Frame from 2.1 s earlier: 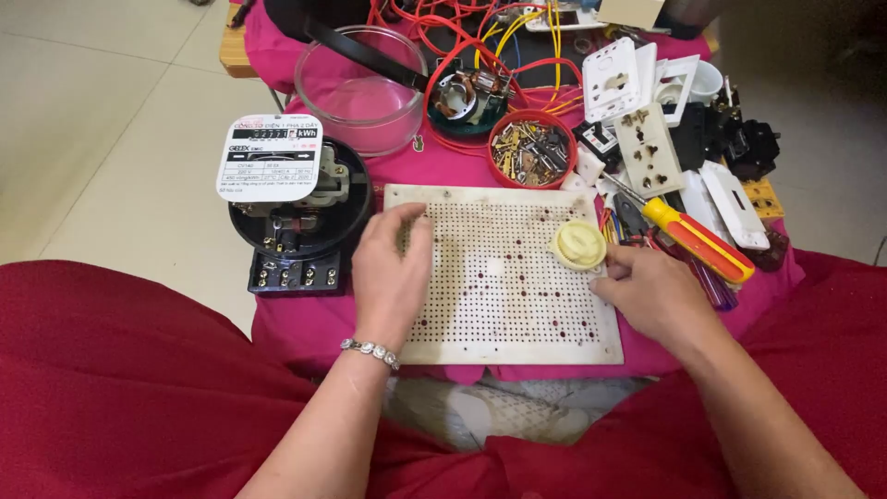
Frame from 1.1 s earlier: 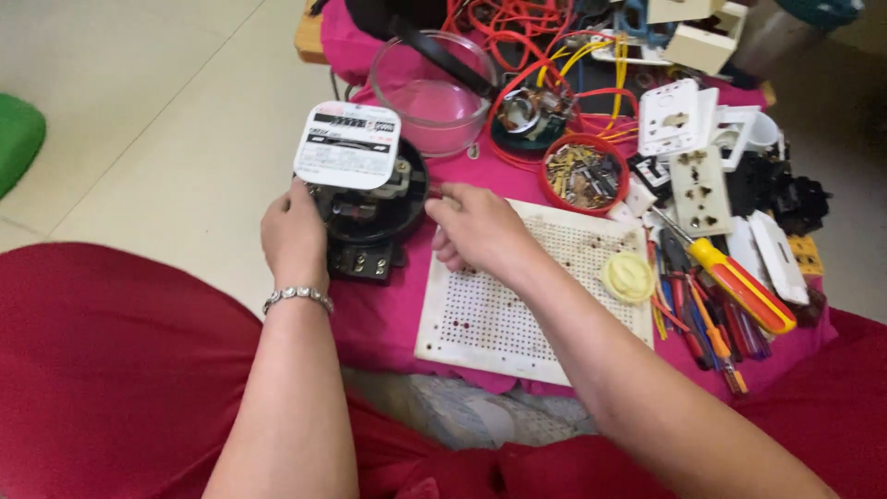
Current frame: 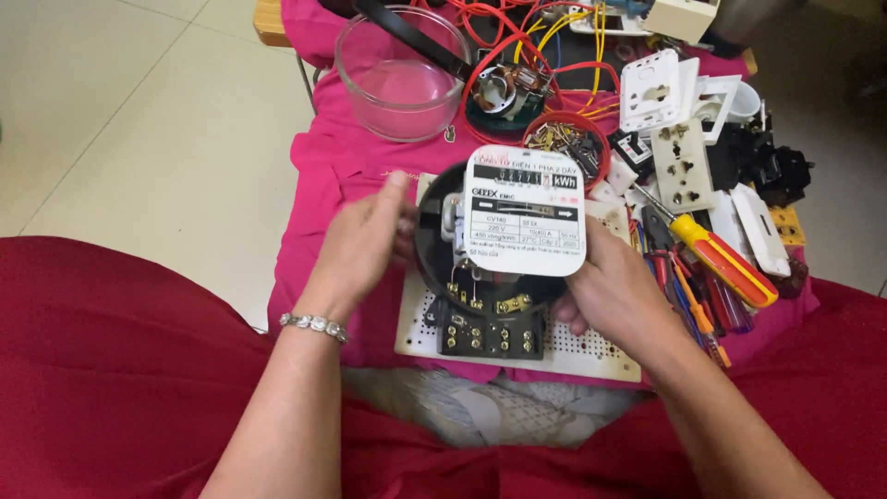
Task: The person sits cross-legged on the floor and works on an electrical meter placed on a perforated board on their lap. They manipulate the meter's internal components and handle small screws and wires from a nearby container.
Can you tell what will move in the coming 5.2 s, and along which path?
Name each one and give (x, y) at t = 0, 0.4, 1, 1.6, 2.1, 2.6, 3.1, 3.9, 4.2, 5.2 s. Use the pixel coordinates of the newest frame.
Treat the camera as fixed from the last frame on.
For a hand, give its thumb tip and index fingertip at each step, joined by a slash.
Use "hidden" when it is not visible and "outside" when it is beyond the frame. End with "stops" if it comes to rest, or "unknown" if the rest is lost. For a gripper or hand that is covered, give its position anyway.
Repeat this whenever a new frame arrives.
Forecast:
black electricity meter with white faceplate: (503, 249) (514, 262) (506, 259) (507, 275) (504, 278) (502, 275) (486, 286) (495, 291) (496, 295) (500, 301)
white perforated board: (518, 284) (524, 277) (520, 289) (523, 289) (521, 291) (527, 286) (531, 291) (531, 291) (515, 295) (502, 302)
left hand: (398, 176)/(416, 221) (427, 193)/(428, 243) (408, 205)/(406, 227) (421, 225)/(414, 229) (422, 223)/(415, 229) (429, 220)/(421, 223) (418, 230)/(415, 232) (440, 213)/(429, 198) (456, 222)/(443, 203) (468, 212)/(475, 206)
right hand: (561, 249)/(551, 242) (574, 265)/(559, 250) (568, 259)/(554, 248) (569, 278)/(556, 265) (561, 280)/(567, 256) (539, 299)/(556, 266) (537, 316)/(552, 264) (540, 311)/(559, 264) (543, 311)/(551, 264) (545, 336)/(535, 306)

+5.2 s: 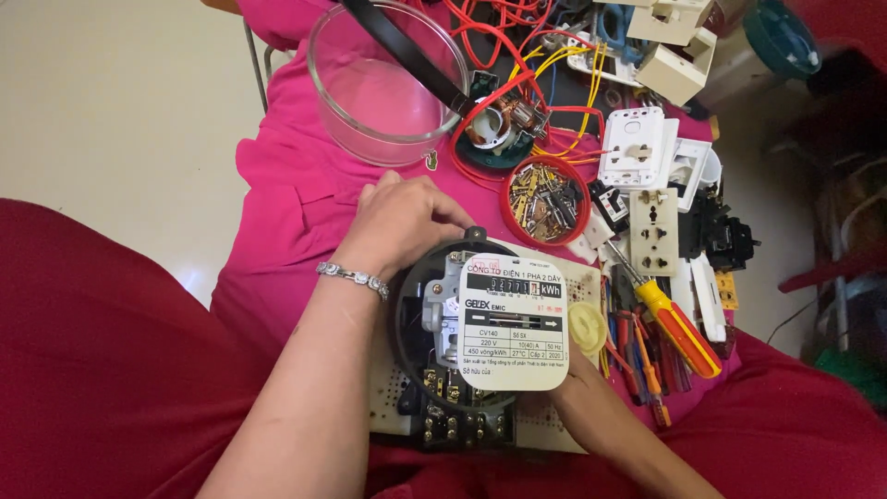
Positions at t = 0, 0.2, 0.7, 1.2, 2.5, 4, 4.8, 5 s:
black electricity meter with white faceplate: (485, 338) (484, 340) (477, 338) (480, 313) (486, 304) stops
left hand: (461, 237)/(468, 230) (461, 240)/(468, 235) (463, 238)/(463, 232) (381, 190)/(381, 187) (419, 279)/(393, 289) (421, 271)/(399, 286) (419, 261)/(397, 278) (418, 263)/(396, 281)
right hand: (526, 378)/(513, 338) (529, 374)/(516, 338) (535, 370)/(531, 303) (524, 352)/(535, 310) (535, 360)/(555, 307) stops

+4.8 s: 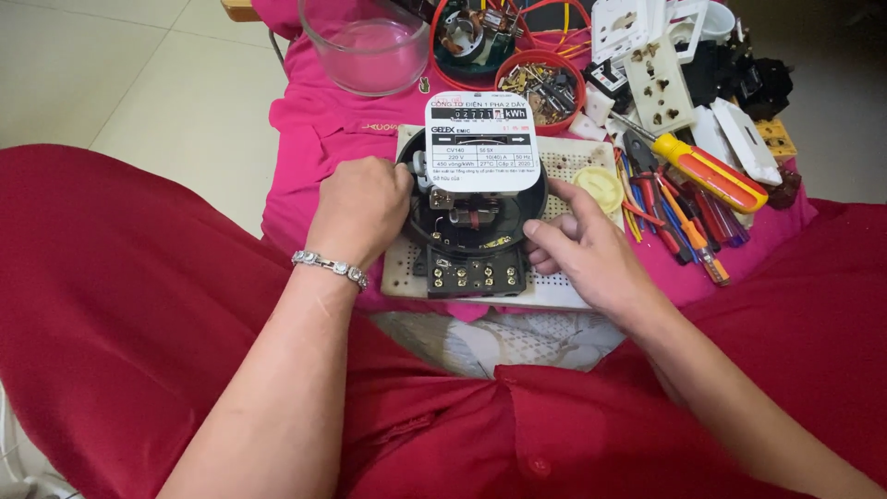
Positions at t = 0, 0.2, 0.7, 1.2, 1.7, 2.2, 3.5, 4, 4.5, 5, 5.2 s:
left hand: (401, 167)/(394, 196) (401, 168)/(393, 199) (399, 174)/(393, 198) (402, 169)/(395, 198) (402, 170)/(398, 199) (403, 170)/(399, 201) (413, 162)/(417, 145) (407, 162)/(417, 145) (410, 153)/(424, 142) (417, 151)/(428, 134) (415, 150)/(426, 133)
right hand: (530, 226)/(548, 189) (530, 228)/(550, 189) (539, 197)/(547, 183) (528, 203)/(536, 185) (527, 213)/(537, 188) (529, 209)/(540, 186) (565, 211)/(566, 209) (610, 247)/(622, 240) (615, 241)/(627, 225) (616, 231)/(624, 221) (621, 225)/(622, 213)

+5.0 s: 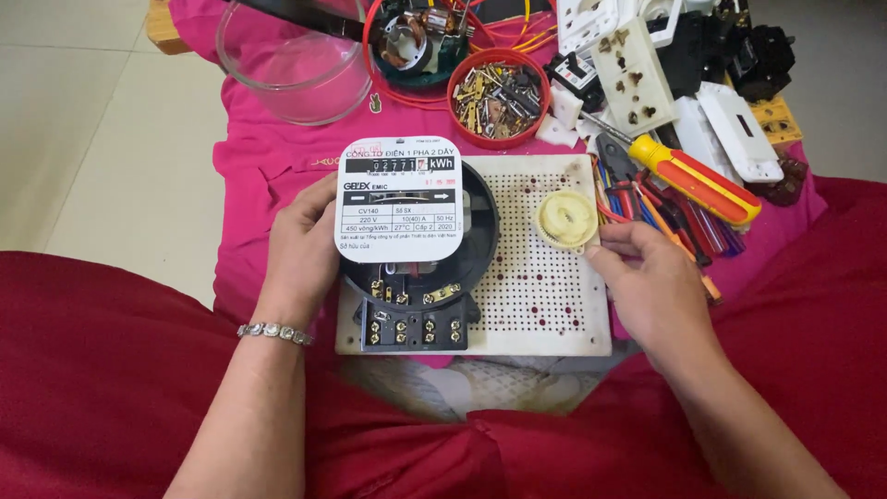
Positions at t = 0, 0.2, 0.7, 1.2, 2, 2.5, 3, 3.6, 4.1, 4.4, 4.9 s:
black electricity meter with white faceplate: (409, 236) (410, 231) (409, 228) (423, 229) (425, 229) (428, 228) (405, 230) (410, 210) stops
white perforated board: (477, 252) (478, 246) (470, 248) (470, 248) (470, 248) (473, 248) (470, 241) (477, 195) (473, 200) (477, 205) (482, 206)
pale yellow round plastic cap: (565, 218) (565, 218) (565, 218) (535, 133) (475, 100) stops
left hand: (352, 201)/(366, 176) (350, 199)/(364, 176) (342, 193)/(343, 170) (346, 199)/(350, 180) (343, 201)/(349, 181) (352, 199)/(347, 187) (332, 193)/(342, 165) (325, 156)/(331, 120) (328, 158)/(335, 127) stops
right hand: (593, 255)/(604, 238) (597, 249)/(600, 231) (599, 197)/(599, 194) (576, 127)/(574, 143) (566, 164)/(584, 168) (560, 239)/(600, 224) (578, 207)/(601, 208) (622, 143)/(606, 149) (616, 142)/(603, 154) (619, 143)/(607, 156) (624, 154)/(611, 159)

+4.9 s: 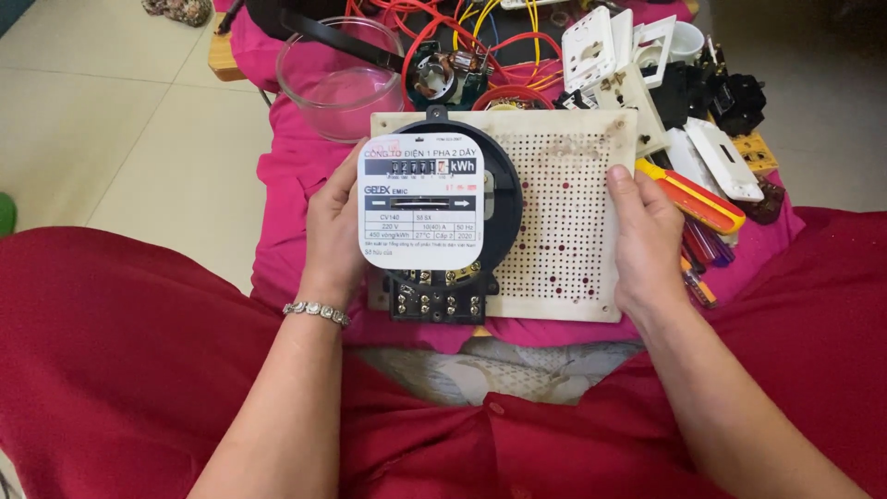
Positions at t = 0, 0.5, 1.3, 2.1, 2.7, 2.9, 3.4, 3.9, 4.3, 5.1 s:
white perforated board: (499, 215) (493, 217) (492, 220) (491, 228) (489, 224) (490, 226) (487, 235) (485, 241) (481, 243) (474, 244)
left hand: (373, 173)/(380, 143) (373, 174)/(381, 146) (364, 176)/(375, 152) (375, 177)/(380, 157) (375, 178)/(380, 159) (371, 181)/(380, 163) (372, 189)/(381, 173) (374, 192)/(384, 180) (373, 186)/(389, 179) (374, 188)/(391, 185)
right hand: (623, 172)/(613, 177) (616, 174)/(603, 185) (626, 168)/(606, 184) (620, 173)/(603, 192) (602, 180)/(598, 193) (601, 179)/(594, 188) (584, 190)/(588, 191) (583, 198)/(586, 206) (572, 204)/(585, 198) (499, 315)/(499, 280)

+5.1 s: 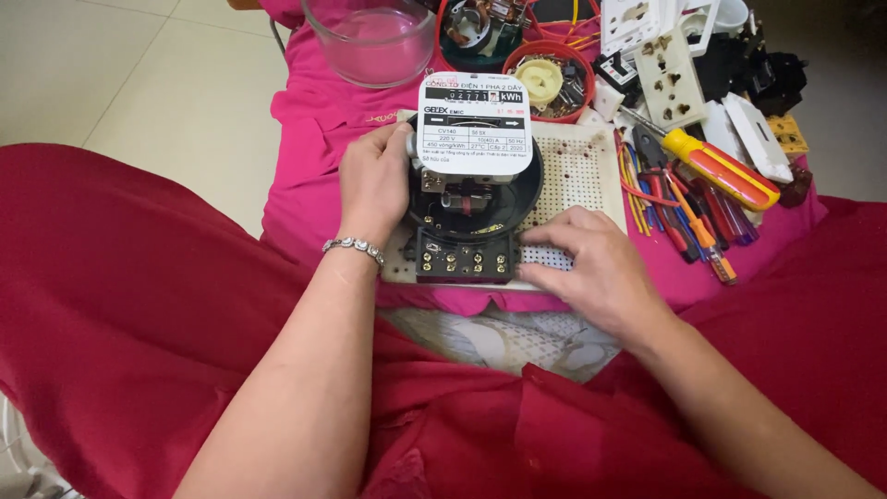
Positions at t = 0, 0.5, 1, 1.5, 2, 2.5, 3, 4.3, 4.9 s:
left hand: (406, 130)/(421, 132) (404, 130)/(421, 131) (405, 130)/(423, 137) (405, 131)/(422, 135) (405, 133)/(422, 134) (404, 131)/(421, 129) (405, 131)/(419, 127) (408, 132)/(417, 128) (381, 185)/(387, 182)
right hand: (524, 274)/(526, 240) (523, 267)/(523, 246) (524, 266)/(524, 244) (522, 265)/(524, 244) (524, 268)/(524, 246) (526, 265)/(523, 246) (527, 265)/(524, 247) (528, 268)/(528, 246) (542, 259)/(532, 239)

